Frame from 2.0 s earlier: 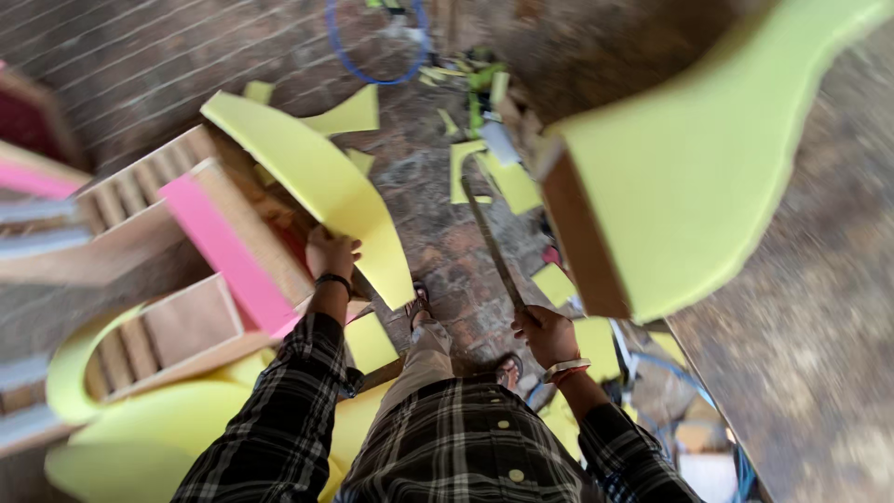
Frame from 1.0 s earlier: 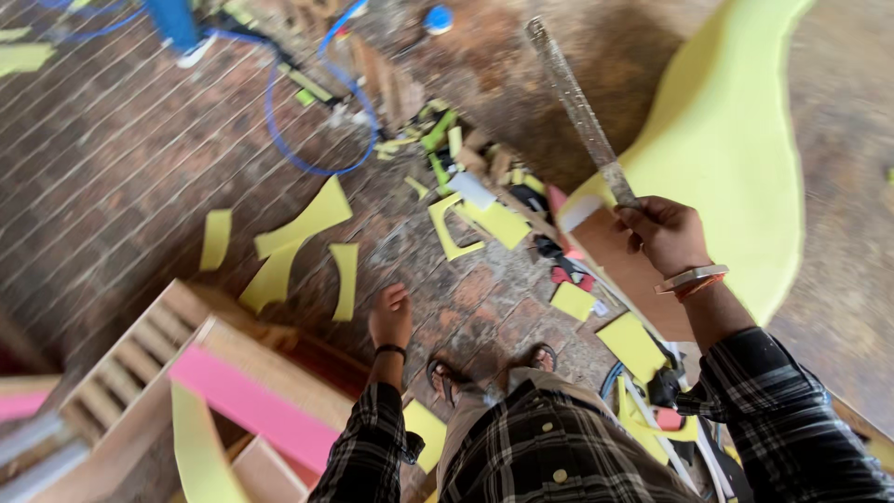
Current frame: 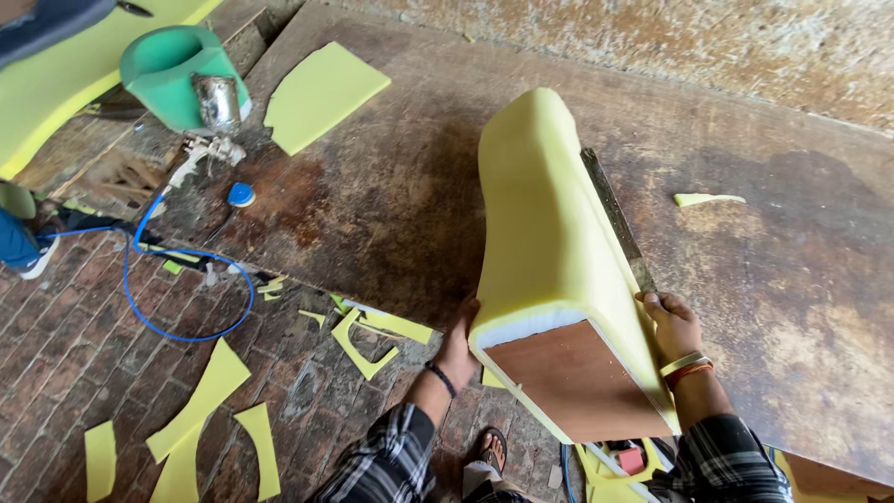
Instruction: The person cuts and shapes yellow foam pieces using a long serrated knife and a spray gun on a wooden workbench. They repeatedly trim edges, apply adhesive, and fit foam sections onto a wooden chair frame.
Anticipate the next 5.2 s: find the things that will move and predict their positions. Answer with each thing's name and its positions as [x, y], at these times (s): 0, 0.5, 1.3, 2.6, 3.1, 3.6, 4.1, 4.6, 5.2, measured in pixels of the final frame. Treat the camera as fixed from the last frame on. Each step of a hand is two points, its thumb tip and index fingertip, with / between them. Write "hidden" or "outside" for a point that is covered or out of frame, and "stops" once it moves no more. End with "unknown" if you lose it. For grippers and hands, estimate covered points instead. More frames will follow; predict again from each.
long serrated blade: [617, 224] [567, 200] [587, 172] [342, 95] [329, 165] [328, 189] stops
foam-covered wooden armrest: [552, 258] [497, 240] [478, 208] stops
metal spray gun: [212, 129] [212, 129] [212, 129] [212, 129] [212, 129] [239, 149] [315, 172] [433, 263] [395, 240]
blue air hose: [182, 337] [182, 337] [182, 337] [182, 337] [182, 337] [182, 337] [182, 337] [388, 425] [355, 406]
left hand: [467, 306]/[488, 308] [432, 234]/[440, 210] [478, 198]/[496, 201] [343, 208]/[360, 206] [237, 213]/[233, 201] [245, 216]/[235, 215] [316, 276]/[324, 254] [304, 436]/[303, 432] [276, 385]/[271, 378]
right hand: [646, 293]/[638, 291] [559, 274]/[530, 262] [555, 265]/[551, 256] [377, 174]/[366, 174] [342, 211]/[342, 214] [313, 255]/[338, 256] [299, 230]/[360, 230] [403, 310]/[453, 287] [386, 298]/[428, 281]

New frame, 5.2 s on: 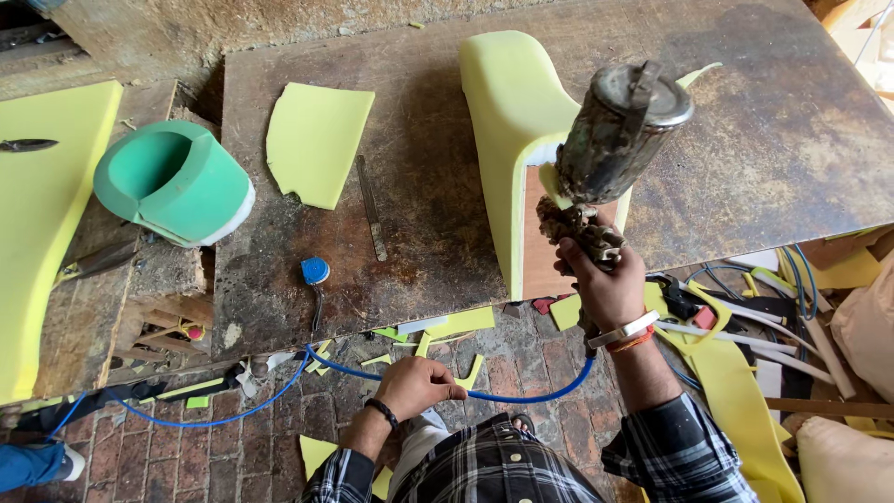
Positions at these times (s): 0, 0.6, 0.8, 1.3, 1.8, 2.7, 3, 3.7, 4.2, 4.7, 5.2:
metal spray gun: [603, 168] [626, 159] [640, 147] [723, 136] [801, 146] [806, 166] [818, 172] [679, 167] [619, 214] [626, 214] [682, 171]
blue air hose: [482, 397] [481, 373] [482, 368] [498, 363] [534, 363] [552, 366] [554, 370] [514, 369] [501, 392] [494, 389] [500, 364]
left hand: [466, 396]/[452, 395] [463, 369]/[452, 363] [464, 363]/[453, 358] [483, 360]/[470, 354] [520, 360]/[504, 350] [542, 364]/[524, 351] [542, 366]/[526, 354] [496, 361]/[481, 347] [488, 384]/[473, 361] [479, 379]/[466, 360] [485, 358]/[470, 342]
right hand: [569, 242]/[587, 211] [582, 236]/[599, 209] [588, 229]/[606, 201] [645, 215]/[663, 184] [704, 221]/[719, 196] [719, 237]/[745, 206] [723, 246]/[733, 219] [620, 245]/[630, 212] [588, 287]/[599, 255] [588, 285]/[598, 256] [623, 246]/[646, 213]

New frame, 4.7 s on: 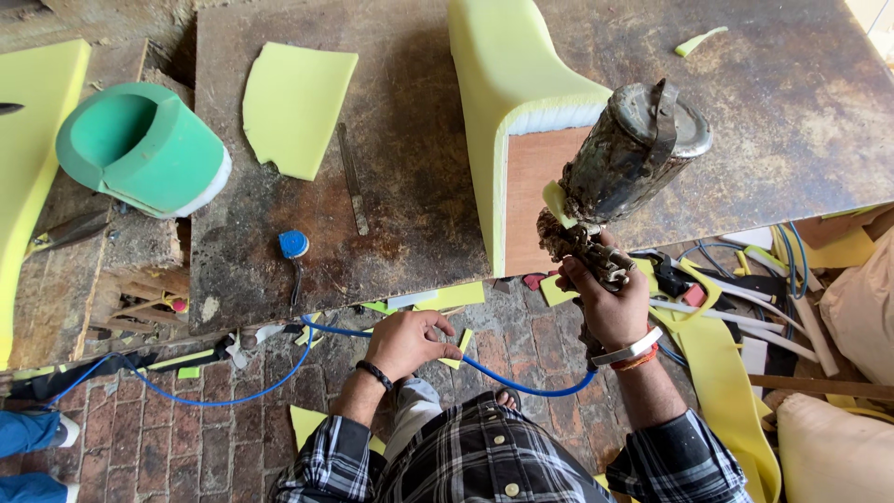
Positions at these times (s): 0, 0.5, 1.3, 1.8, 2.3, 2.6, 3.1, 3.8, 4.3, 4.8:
metal spray gun: [612, 184] [672, 137] [724, 145] [803, 154] [800, 184] [750, 206] [795, 181] [608, 134] [267, 171] [142, 226]
blue air hose: [475, 365] [477, 339] [497, 339] [500, 332] [506, 341] [510, 358] [509, 343] [458, 355] [344, 382] [199, 407]
left hand: [459, 355]/[448, 335] [465, 334]/[451, 318] [500, 338]/[483, 319] [510, 329]/[495, 315] [522, 336]/[508, 320] [527, 351]/[513, 331] [524, 340]/[508, 326] [448, 355]/[433, 334] [338, 317]/[329, 288] [214, 312]/[215, 306]
right hand: [572, 261]/[585, 230] [609, 220]/[636, 184] [645, 230]/[651, 205] [698, 225]/[722, 192] [693, 246]/[706, 221] [670, 268]/[684, 239] [691, 247]/[702, 222] [564, 220]/[573, 177] [285, 243]/[311, 203] [159, 310]/[190, 246]

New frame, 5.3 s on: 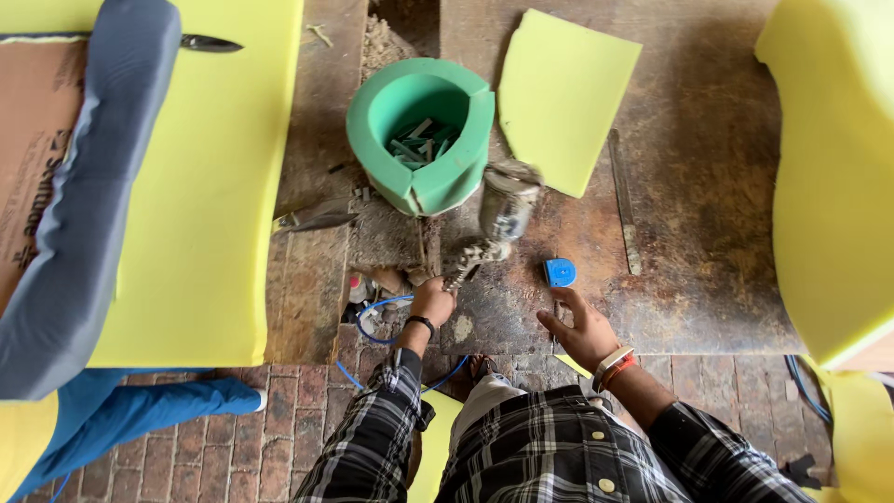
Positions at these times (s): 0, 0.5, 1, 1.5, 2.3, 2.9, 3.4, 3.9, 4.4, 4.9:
yellow foam sheet: [563, 98] [563, 98] [563, 98] [559, 85] outside outside outside outside outside outside
left hand: [452, 288]/[454, 292] [439, 296]/[419, 274] [530, 269]/[519, 256] [546, 159]/[525, 164] [663, 255]/[681, 237] [799, 292]/[802, 245] [732, 289]/[719, 246] [753, 277]/[754, 244] outside outside
right hand: [539, 316]/[554, 291] [662, 270]/[615, 256] [711, 225]/[656, 221] [712, 244]/[677, 247] outside outside outside outside outside outside

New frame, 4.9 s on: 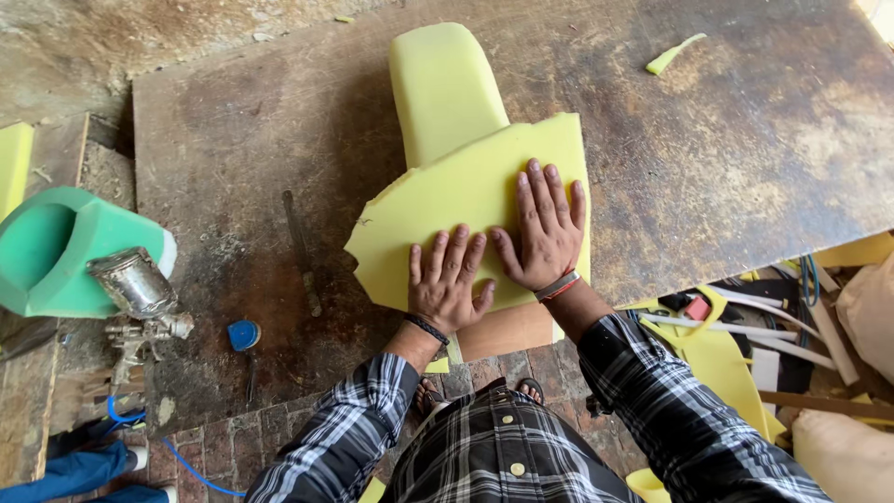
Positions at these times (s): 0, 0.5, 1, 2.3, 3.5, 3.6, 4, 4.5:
yellow foam sheet: [478, 221] [473, 216] [467, 222] [464, 213] [468, 218] [462, 217] [459, 239] [459, 239]
left hand: [491, 282]/[479, 238] [480, 276]/[467, 235] [483, 217]/[467, 169] [462, 273]/[450, 238] [480, 266]/[470, 224] [475, 264]/[467, 224] [360, 315]/[346, 290] [338, 307]/[324, 295]
right hand: [496, 226]/[526, 172] [493, 266]/[509, 218] [488, 261]/[503, 209] [482, 247]/[507, 189] [493, 267]/[521, 216] [484, 266]/[513, 210] [425, 239]/[440, 181] [456, 271]/[495, 227]

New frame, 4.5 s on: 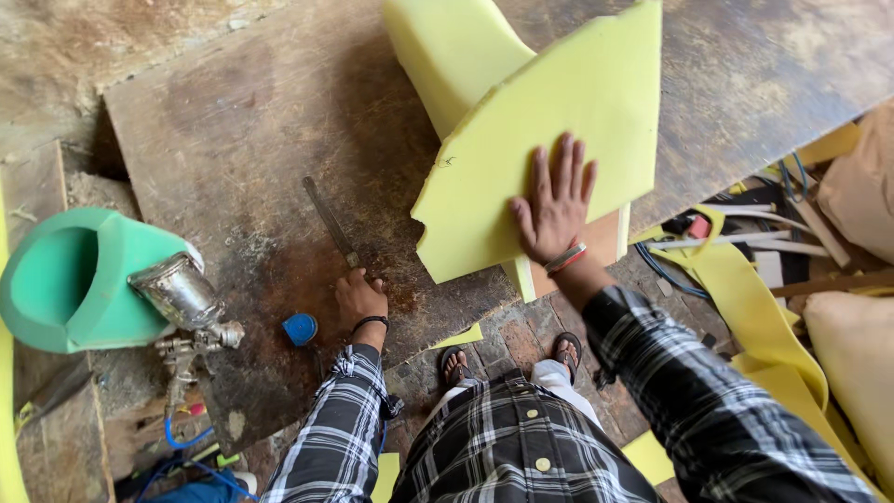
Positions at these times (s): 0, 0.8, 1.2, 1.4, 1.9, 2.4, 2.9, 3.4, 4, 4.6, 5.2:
long serrated blade: [332, 225] [435, 150] [527, 137] [475, 118] [490, 171] [524, 338] [802, 295] outside [744, 117] outside [563, 15]
foam-covered wooden armrest: [461, 63] [461, 63] [461, 63] [461, 63] [461, 63] [461, 63] [461, 63] [461, 63] [461, 63] [455, 83] [621, 69]
yellow foam sheet: [548, 147] [548, 147] [548, 147] [549, 134] [560, 148] [588, 137] [588, 137] [588, 137] [537, 131] [600, 145] [660, 181]
small yellow foam offcut: hidden hidden hidden hidden hidden [424, 233] [589, 252] [845, 229] hidden hidden hidden
left hand: [379, 279]/[361, 270] [484, 278]/[482, 268] [454, 202]/[432, 184] [460, 154]/[432, 148] [464, 163]/[447, 165] [401, 191]/[392, 202] [557, 235]/[540, 225] [721, 238]/[705, 202] [583, 86]/[526, 57] [670, 119]/[604, 103] [733, 212]/[718, 210]
right hand: [516, 196]/[546, 143] [486, 281]/[485, 242] [523, 260]/[536, 224] [502, 233]/[512, 194] [511, 259]/[517, 226] [551, 392]/[551, 356] [702, 356]/[713, 355] [790, 341]/[797, 335] [726, 217]/[724, 210] [530, 14]/[525, 13] [646, 49]/[647, 49]

